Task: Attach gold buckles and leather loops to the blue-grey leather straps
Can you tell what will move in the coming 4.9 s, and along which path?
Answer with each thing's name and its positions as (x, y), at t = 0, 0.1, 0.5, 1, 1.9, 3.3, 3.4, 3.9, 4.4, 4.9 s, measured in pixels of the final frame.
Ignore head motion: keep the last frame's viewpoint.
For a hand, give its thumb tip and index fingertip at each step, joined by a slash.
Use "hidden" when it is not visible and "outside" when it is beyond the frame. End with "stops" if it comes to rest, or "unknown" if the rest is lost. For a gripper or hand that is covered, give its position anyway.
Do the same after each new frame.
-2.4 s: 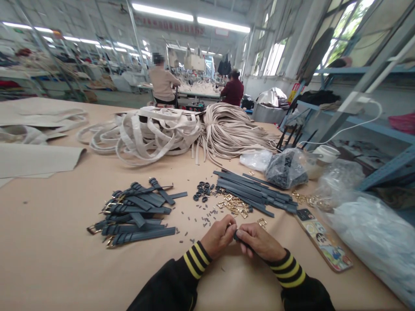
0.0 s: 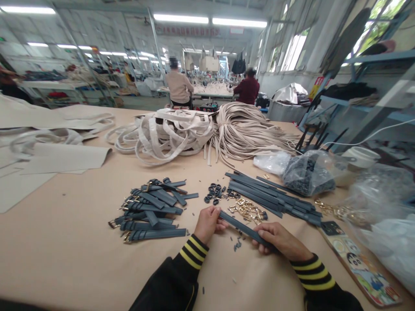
blue-grey leather strap: (248, 231) (248, 231) (243, 217) (268, 258) (269, 257) (266, 240) (263, 238) (258, 236) (257, 240) (261, 238)
small blue-grey leather loop: hidden hidden hidden hidden hidden (241, 216) (239, 217) (243, 224) (247, 230) (250, 229)
left hand: (223, 207)/(222, 213) (223, 207)/(222, 213) (221, 204)/(218, 208) (247, 226)/(244, 237) (246, 229)/(247, 229) (243, 215)/(239, 216) (243, 215)/(240, 219) (245, 223)/(241, 222) (248, 225)/(244, 227) (252, 227)/(249, 234)
right hand: (257, 230)/(253, 238) (259, 228)/(253, 236) (267, 222)/(267, 225) (251, 227)/(251, 233) (248, 232)/(247, 235) (253, 227)/(253, 232) (252, 227)/(253, 235) (254, 231)/(257, 242) (251, 226)/(251, 235) (253, 233)/(253, 239)

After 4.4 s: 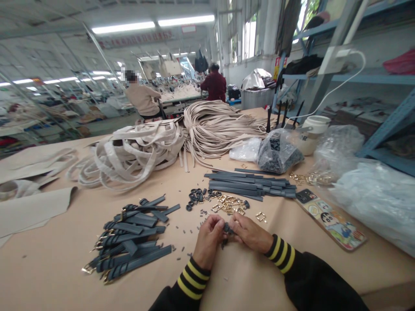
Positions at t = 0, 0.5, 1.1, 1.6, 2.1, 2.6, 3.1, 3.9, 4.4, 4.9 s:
blue-grey leather strap: (237, 233) (241, 230) (294, 233) (286, 232) (255, 224) (227, 216) (230, 222) (228, 222) (226, 217) (229, 219)
small blue-grey leather loop: (226, 227) (229, 225) (279, 200) (271, 203) (248, 209) (224, 215) (227, 220) hidden hidden hidden
gold buckle: (261, 216) (261, 216) (261, 216) (263, 215) (241, 212) (220, 208) (216, 214) (226, 219) stops
left hand: (226, 222)/(224, 224) (230, 223)/(230, 230) (260, 215)/(259, 216) (262, 217)/(260, 214) (243, 217)/(248, 217) (215, 209)/(217, 215) (216, 209)/(216, 214) (227, 214)/(230, 219) (223, 214)/(224, 216) (227, 216)/(224, 219)
right hand: (228, 223)/(232, 230) (233, 228)/(234, 234) (278, 208)/(275, 213) (273, 210)/(270, 214) unknown

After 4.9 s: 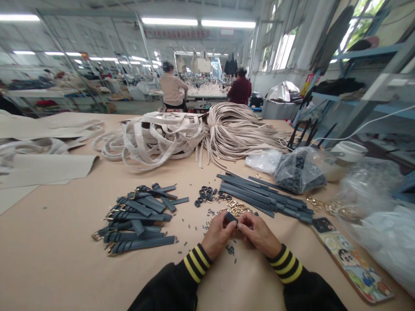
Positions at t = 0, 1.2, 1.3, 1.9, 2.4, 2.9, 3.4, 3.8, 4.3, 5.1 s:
blue-grey leather strap: (239, 226) (251, 247) (253, 247) (249, 240) (246, 236) (246, 234) (260, 241) (259, 236) (248, 230) (246, 232)
gold buckle: (237, 224) (236, 224) (237, 224) (238, 232) (234, 230) (233, 227) hidden hidden hidden hidden
small blue-grey leather loop: (256, 216) (256, 216) (256, 216) (256, 216) (256, 216) (256, 216) (256, 216) (257, 212) (250, 228) (245, 231)
left hand: (238, 222)/(233, 224) (235, 219)/(234, 221) (235, 220)/(235, 220) (241, 227)/(240, 229) (241, 225)/(234, 230) (241, 224)/(237, 229) (243, 227)/(239, 234) (241, 225)/(237, 231) stops
right hand: (237, 224)/(241, 227) (238, 224)/(243, 221) (237, 223)/(243, 221) (240, 232)/(245, 230) (241, 242)/(241, 242) (242, 238)/(245, 244) (255, 215)/(257, 223) (255, 214)/(258, 217) (249, 228)/(247, 229) (245, 228)/(248, 233)

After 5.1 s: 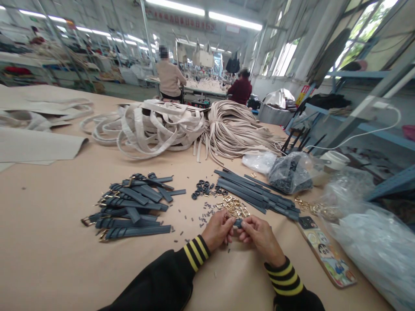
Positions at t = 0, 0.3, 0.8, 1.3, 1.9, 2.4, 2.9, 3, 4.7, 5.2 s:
blue-grey leather strap: (242, 225) (243, 225) (245, 223) (245, 223) (240, 221) (242, 225) (241, 228) (241, 229) hidden (146, 187)
small blue-grey leather loop: (238, 223) (239, 223) hidden hidden (237, 220) (238, 223) (236, 226) (236, 226) hidden (133, 182)
gold buckle: hidden hidden hidden hidden (227, 217) (225, 216) (224, 218) (225, 218) hidden (121, 180)
right hand: (241, 221)/(242, 226) (240, 224)/(241, 224) (237, 222)/(240, 224) (233, 222)/(238, 225) (244, 214)/(241, 219) (243, 227)/(248, 235) (242, 228)/(245, 236) (242, 228)/(245, 236) (246, 198)/(245, 196) (246, 200)/(244, 201)

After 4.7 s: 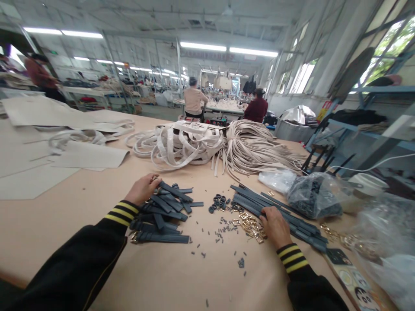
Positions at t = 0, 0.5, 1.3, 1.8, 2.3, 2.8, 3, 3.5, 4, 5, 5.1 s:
blue-grey leather strap: hidden (265, 216) (246, 231) (248, 237) (264, 232) (273, 233) (270, 242) (256, 244) (260, 249) (261, 239) (261, 240)
right hand: (264, 216)/(263, 213) (264, 219)/(262, 219) (253, 237)/(256, 240) (249, 238)/(248, 239) (269, 216)/(269, 213) (307, 230)/(302, 230) (308, 228)/(303, 228) (249, 235)/(252, 238) (247, 235)/(249, 237) (250, 231)/(252, 239) (249, 232)/(251, 240)

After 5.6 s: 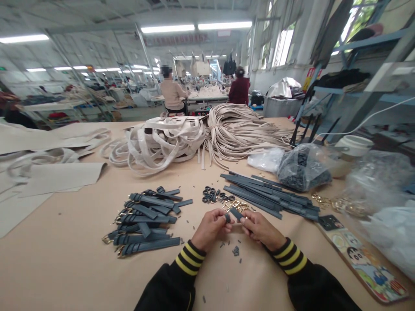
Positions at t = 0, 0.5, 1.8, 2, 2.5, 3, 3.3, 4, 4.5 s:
blue-grey leather strap: (252, 227) (249, 228) (244, 229) (240, 228) (241, 227) (241, 227) (252, 220) (252, 222) (248, 222)
small blue-grey leather loop: (228, 218) (228, 217) (233, 223) (232, 224) (232, 220) (235, 223) (241, 210) (242, 210) (240, 214)
gold buckle: hidden hidden hidden hidden hidden hidden (227, 209) (227, 210) (234, 218)
left hand: (231, 215)/(231, 218) (230, 217)/(228, 216) (232, 218)/(232, 222) (230, 215)/(233, 222) (237, 221)/(236, 225) (225, 212)/(227, 224) (226, 206)/(230, 208) (226, 211)/(227, 213) (235, 216)/(236, 216)
right hand: (239, 218)/(240, 224) (239, 219)/(241, 226) (239, 225)/(243, 233) (236, 224)/(238, 234) (237, 218)/(235, 220) (238, 228)/(236, 231) (243, 217)/(241, 219) (243, 218)/(241, 218) (236, 223)/(234, 224)

